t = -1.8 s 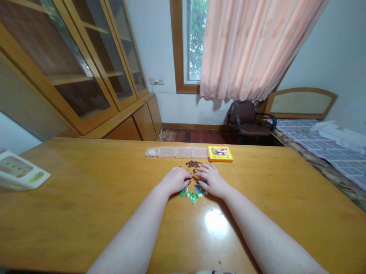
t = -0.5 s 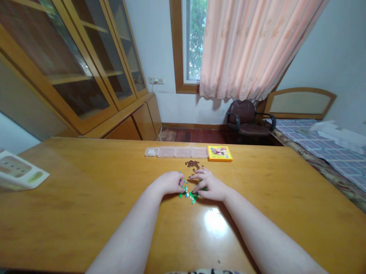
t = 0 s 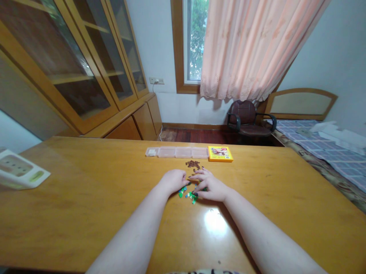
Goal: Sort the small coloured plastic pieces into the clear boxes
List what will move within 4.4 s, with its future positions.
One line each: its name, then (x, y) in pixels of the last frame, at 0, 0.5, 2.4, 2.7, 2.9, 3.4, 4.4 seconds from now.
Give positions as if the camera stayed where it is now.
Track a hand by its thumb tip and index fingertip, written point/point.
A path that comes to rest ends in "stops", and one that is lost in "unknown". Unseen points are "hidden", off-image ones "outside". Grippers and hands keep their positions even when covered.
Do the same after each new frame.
pile of green, blue and white plastic pieces: (189, 193) (191, 192) (184, 186) (185, 186) (186, 186) (187, 186) (190, 189)
right hand: (197, 196)/(193, 194) (196, 186)/(193, 177) (192, 207)/(185, 193) (195, 193)/(191, 188) (197, 183)/(193, 178) (198, 180)/(195, 174) (199, 177)/(196, 173)

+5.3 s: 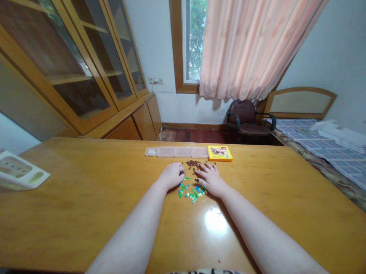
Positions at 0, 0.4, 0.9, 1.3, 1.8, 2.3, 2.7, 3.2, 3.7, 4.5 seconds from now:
pile of green, blue and white plastic pieces: (189, 190) (189, 190) (189, 190) (189, 190) (192, 189) (186, 190) (179, 185) stops
left hand: (182, 175)/(186, 176) (183, 170)/(185, 164) (185, 172)/(188, 165) (187, 172)/(189, 166) (185, 170)/(187, 164) (187, 173)/(193, 169) (182, 165)/(187, 162) (176, 160)/(180, 160) (178, 161)/(182, 162) (178, 162)/(182, 163)
right hand: (197, 179)/(195, 171) (199, 176)/(196, 172) (196, 181)/(193, 176) (200, 173)/(198, 167) (207, 169)/(202, 174) (189, 198)/(187, 179) (174, 195)/(175, 176) (185, 177)/(185, 166) (185, 178)/(185, 163) unknown

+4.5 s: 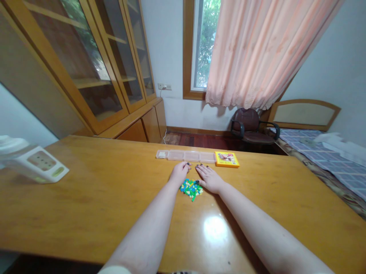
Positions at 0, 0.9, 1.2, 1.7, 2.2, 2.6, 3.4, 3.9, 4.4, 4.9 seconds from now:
pile of green, blue and white plastic pieces: (191, 189) (191, 189) (191, 189) (191, 189) (191, 189) (191, 188) (202, 182) (201, 179) stops
left hand: (188, 165)/(191, 166) (188, 166)/(191, 166) (188, 166)/(191, 166) (189, 167)/(191, 167) (189, 168)/(191, 167) (192, 174)/(195, 170) (205, 174)/(205, 166) (194, 164)/(196, 162) (191, 172)/(197, 171) (192, 172)/(198, 171)

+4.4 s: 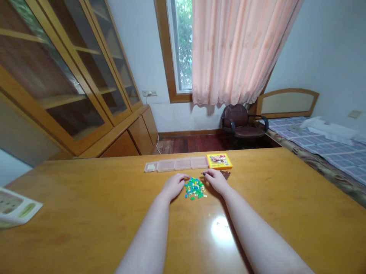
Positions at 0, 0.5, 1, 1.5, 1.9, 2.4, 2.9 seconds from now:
right hand: (205, 175)/(202, 174) (210, 181)/(203, 181) (204, 179)/(201, 177) stops

